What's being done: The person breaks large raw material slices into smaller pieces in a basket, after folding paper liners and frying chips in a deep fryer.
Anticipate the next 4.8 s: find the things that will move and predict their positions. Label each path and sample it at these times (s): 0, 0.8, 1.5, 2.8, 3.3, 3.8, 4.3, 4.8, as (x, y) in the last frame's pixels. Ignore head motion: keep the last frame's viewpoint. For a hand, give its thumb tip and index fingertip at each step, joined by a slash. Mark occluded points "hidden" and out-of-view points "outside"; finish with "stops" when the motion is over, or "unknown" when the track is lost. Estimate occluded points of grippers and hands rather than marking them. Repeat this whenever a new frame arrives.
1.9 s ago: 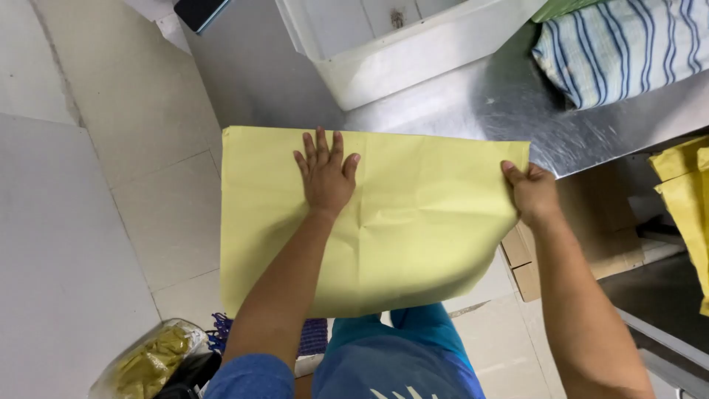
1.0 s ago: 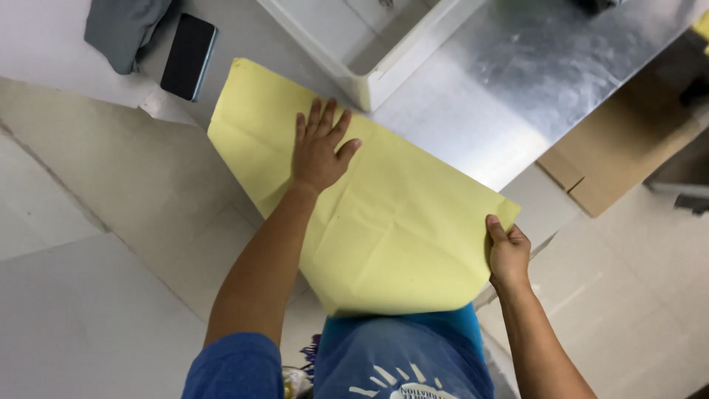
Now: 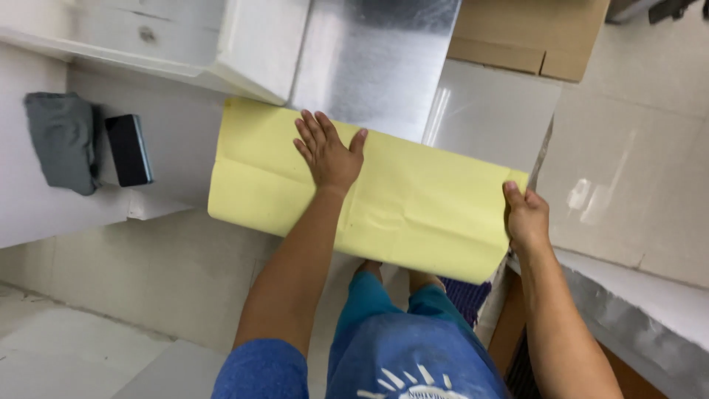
yellow paper sheet: (371, 194) (394, 168) (390, 174) (382, 157) (380, 127) (373, 95) (384, 78) (413, 114)
left hand: (365, 132)/(318, 115) (378, 91)/(326, 86) (380, 91)/(329, 87) (281, 188)/(244, 191) (290, 201)/(253, 216) (305, 213)/(310, 234) (274, 224)/(282, 242) (302, 223)/(310, 235)
right hand: (512, 183)/(506, 190) (539, 105)/(533, 115) (520, 141)/(515, 149) (502, 68)/(502, 78) outside outside outside (525, 2)/(518, 10)

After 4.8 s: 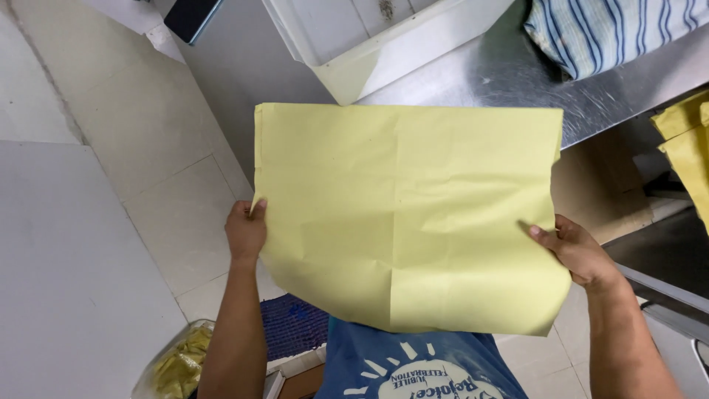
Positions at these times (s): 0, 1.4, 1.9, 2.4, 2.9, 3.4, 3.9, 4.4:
left hand: (262, 199)/(260, 211) (390, 139)/(386, 118) (393, 141)/(393, 118) (390, 139)/(390, 116) (392, 139)/(390, 117) (393, 136)/(389, 114) (384, 188)/(371, 162) (378, 186)/(369, 162)
right hand: (531, 228)/(526, 223) (542, 161)/(545, 176) (548, 115)/(543, 131) (542, 152)/(535, 166) (545, 168)/(537, 183) (560, 171)/(551, 185) (545, 168)/(537, 186) (555, 189)/(549, 205)

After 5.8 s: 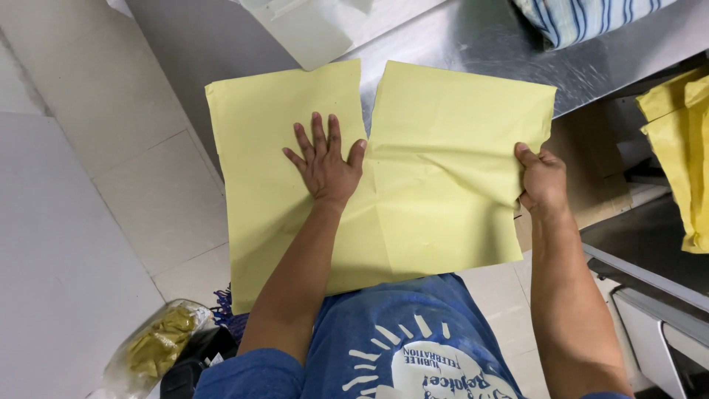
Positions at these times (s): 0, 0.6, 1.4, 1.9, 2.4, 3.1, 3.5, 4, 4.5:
yellow paper sheet: (377, 180) (383, 178) (543, 314) (272, 226) (178, 232) (269, 184) (280, 145) (277, 148) (281, 174)
left hand: (362, 141)/(333, 119) (361, 144)/(334, 117) (260, 157)/(264, 135) (48, 293)/(25, 259) outside (78, 84)/(82, 96) outside (287, 108)/(276, 99) (288, 112)/(274, 95)
right hand: (523, 143)/(520, 153) (531, 152)/(534, 152) outside unknown

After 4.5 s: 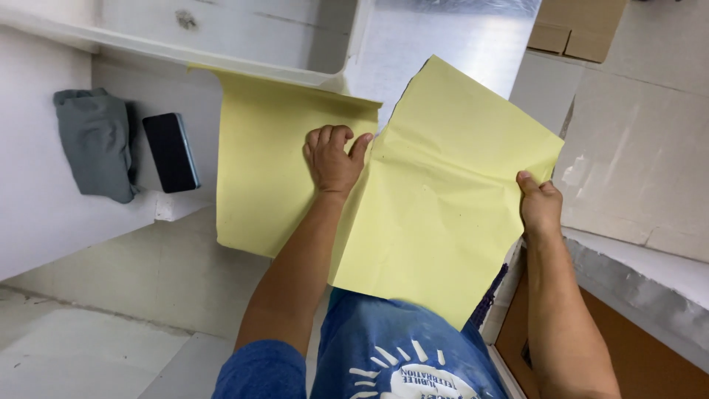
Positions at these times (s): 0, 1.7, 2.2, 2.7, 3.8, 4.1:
yellow paper sheet: (404, 188) (587, 309) (533, 254) (463, 184) (347, 211) (319, 217)
yellow paper sheet: hidden (302, 178) (320, 206) (270, 174) hidden hidden
left hand: (370, 138)/(349, 139) (338, 190)/(324, 157) (268, 247)/(269, 237) (330, 247)/(330, 243) (343, 262)/(335, 253) (333, 265)/(332, 253)
right hand: (525, 175)/(524, 179) (662, 396)/(662, 378) unknown

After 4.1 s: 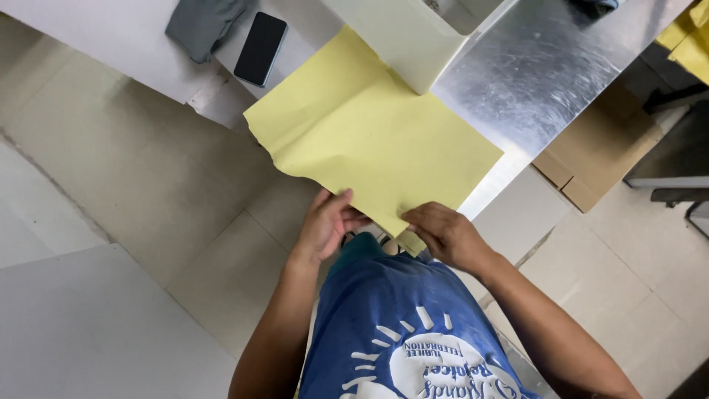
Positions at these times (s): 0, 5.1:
yellow paper sheet: (371, 139) (272, 172)
right hand: (406, 228)/(400, 218) (533, 17)/outside

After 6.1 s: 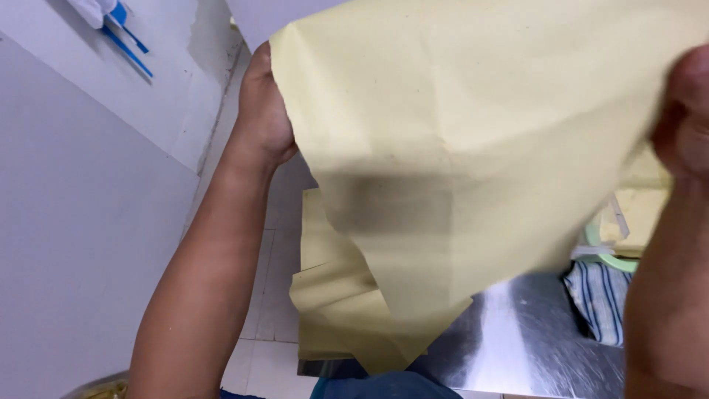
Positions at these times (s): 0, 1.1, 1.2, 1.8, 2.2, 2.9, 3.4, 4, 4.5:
yellow paper sheet: (454, 139) (471, 157) (467, 171) (457, 163) (457, 167) (455, 162) (456, 177) stops
left hand: (316, 69)/(318, 63) (442, 169)/(440, 158) (442, 176)/(443, 167) (438, 179)/(439, 178) (441, 180)/(441, 180) (441, 176)/(439, 177) (410, 162)/(413, 154) (343, 321)/(344, 307) (335, 303)/(330, 279)

